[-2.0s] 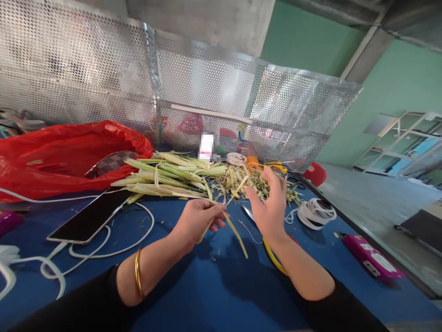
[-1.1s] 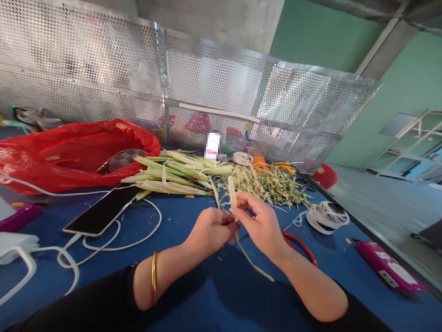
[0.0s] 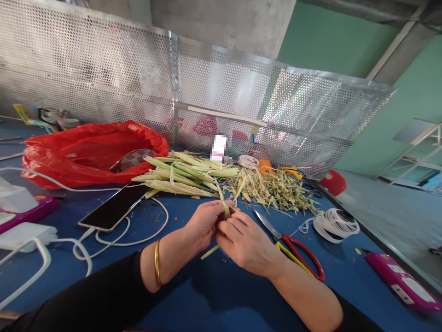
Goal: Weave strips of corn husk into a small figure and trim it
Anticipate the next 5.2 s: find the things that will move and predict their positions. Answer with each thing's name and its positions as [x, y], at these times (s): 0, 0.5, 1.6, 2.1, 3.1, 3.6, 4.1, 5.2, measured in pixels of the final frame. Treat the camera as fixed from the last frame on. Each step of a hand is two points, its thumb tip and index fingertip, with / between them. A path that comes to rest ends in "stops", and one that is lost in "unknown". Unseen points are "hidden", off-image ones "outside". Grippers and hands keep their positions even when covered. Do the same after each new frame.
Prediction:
woven corn husk figure with loose strips: [226, 211] [233, 212] [228, 202] [240, 209] [231, 203] [230, 203] [234, 206] [237, 213]
left hand: [235, 208]/[233, 210] [241, 204]/[239, 210] [232, 198]/[228, 198] [242, 214]/[240, 213] [234, 200]/[231, 206] [234, 200]/[230, 203] [237, 204]/[229, 205] [235, 222]/[239, 226]
right hand: [223, 235]/[216, 236] [243, 201]/[242, 211] [239, 207]/[236, 206] [245, 204]/[244, 211] [244, 205]/[244, 210] [241, 203]/[238, 211] [255, 197]/[249, 207] [239, 209]/[240, 217]

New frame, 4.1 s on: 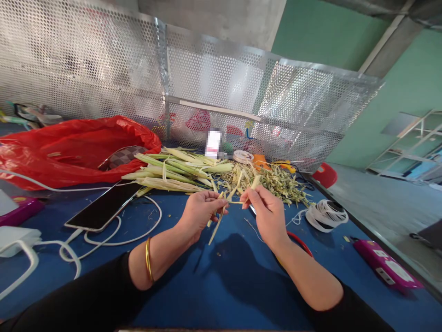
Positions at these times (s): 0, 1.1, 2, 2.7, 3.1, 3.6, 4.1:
woven corn husk figure with loose strips: [227, 201] [230, 208] [242, 233] [237, 217] [236, 213] [218, 197] [217, 197]
left hand: [230, 199]/[222, 200] [228, 217]/[232, 220] [242, 240]/[244, 247] [245, 217]/[241, 228] [242, 215]/[237, 226] [225, 189]/[223, 197] [225, 187]/[221, 195]
right hand: [247, 191]/[242, 201] [232, 204]/[234, 212] [244, 192]/[243, 200] [254, 185]/[253, 185] [238, 195]/[239, 205] [226, 218]/[224, 220] [220, 223]/[227, 235]

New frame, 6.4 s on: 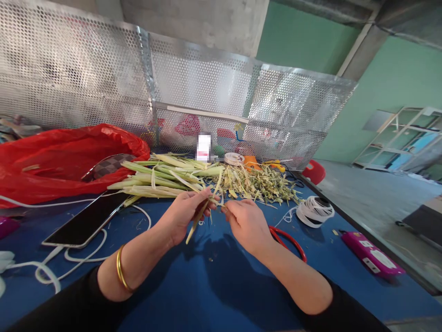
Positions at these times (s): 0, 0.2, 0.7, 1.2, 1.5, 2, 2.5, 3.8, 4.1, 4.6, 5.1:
woven corn husk figure with loose strips: [215, 200] [216, 199] [225, 214] [220, 220] [226, 221] [225, 224] [224, 215] [217, 204] stops
left hand: [216, 190]/[218, 200] [219, 196]/[220, 202] [231, 217]/[229, 221] [230, 228]/[224, 236] [232, 229]/[229, 241] [233, 239]/[231, 248] [228, 207]/[232, 220] [223, 205]/[223, 201] [222, 205]/[221, 202] [227, 205]/[221, 215] [222, 206]/[221, 210]
right hand: [226, 209]/[227, 220] [225, 204]/[222, 209] [226, 204]/[232, 216] [223, 211]/[225, 211] [224, 210]/[228, 218] [224, 211]/[228, 219] [232, 194]/[234, 206] [217, 219]/[222, 231] [224, 209]/[223, 211] [222, 212]/[225, 226] [223, 217]/[227, 230]

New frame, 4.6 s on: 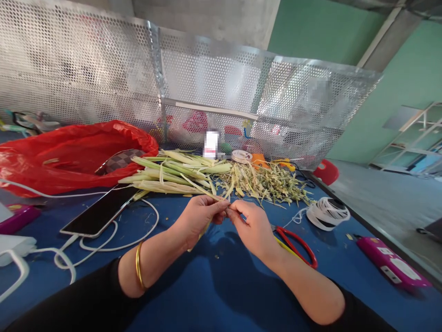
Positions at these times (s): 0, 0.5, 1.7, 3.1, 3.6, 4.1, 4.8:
woven corn husk figure with loose strips: [226, 203] [222, 203] [231, 217] [226, 204] stops
left hand: [235, 202]/[228, 213] [230, 203]/[228, 207] [237, 213]/[237, 225] [227, 199]/[227, 202] [232, 204]/[231, 204] [230, 200]/[231, 201] [232, 203]/[231, 203]
right hand: [228, 209]/[231, 223] [230, 214]/[234, 228] [247, 191]/[246, 183] [231, 208]/[234, 215] [224, 221]/[217, 221] [240, 201]/[235, 199] [233, 201]/[232, 207]

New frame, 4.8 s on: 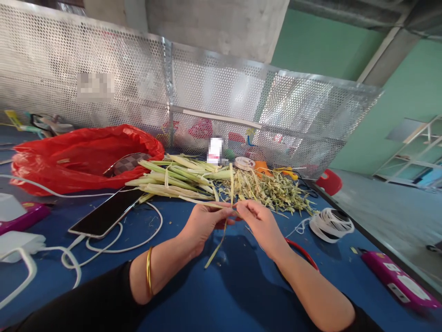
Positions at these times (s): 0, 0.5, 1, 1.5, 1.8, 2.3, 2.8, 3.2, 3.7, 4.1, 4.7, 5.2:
woven corn husk figure with loose strips: [231, 208] [237, 205] [236, 209] [232, 212] [233, 212] [235, 213] [227, 206] [229, 212] [233, 221] [227, 216] [220, 214] [229, 216]
left hand: [236, 209]/[234, 209] [235, 208]/[235, 202] [241, 214]/[241, 206] [238, 210]/[240, 211] [239, 211]/[240, 212] [240, 214]/[239, 214] [230, 204]/[234, 208] [234, 210]/[235, 211] [243, 222]/[240, 235] [232, 213]/[230, 221] [225, 208]/[229, 211] [232, 211]/[232, 213]
right hand: [237, 208]/[235, 213] [243, 206]/[241, 212] [243, 207]/[239, 214] [239, 212]/[234, 209] [239, 212]/[234, 217] [241, 209]/[239, 218] [245, 201]/[236, 203] [237, 211]/[237, 219] [236, 212]/[234, 215] [232, 228]/[226, 230] [223, 239]/[212, 235] [239, 212]/[238, 216]

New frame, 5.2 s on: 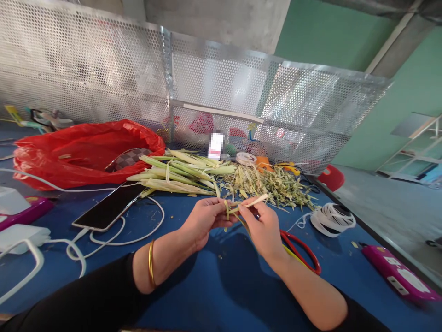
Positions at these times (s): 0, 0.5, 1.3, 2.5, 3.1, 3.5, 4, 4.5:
left hand: [233, 205]/[233, 208] [240, 211]/[240, 206] [232, 203]/[227, 202] [233, 204]/[230, 202] [234, 207]/[229, 205] [232, 207]/[229, 206] stops
right hand: [240, 207]/[239, 210] [239, 203]/[240, 209] [233, 217]/[223, 214] [238, 207]/[238, 204] [248, 197]/[243, 198] [240, 209]/[244, 219] [242, 215]/[242, 223] [242, 214]/[242, 222]

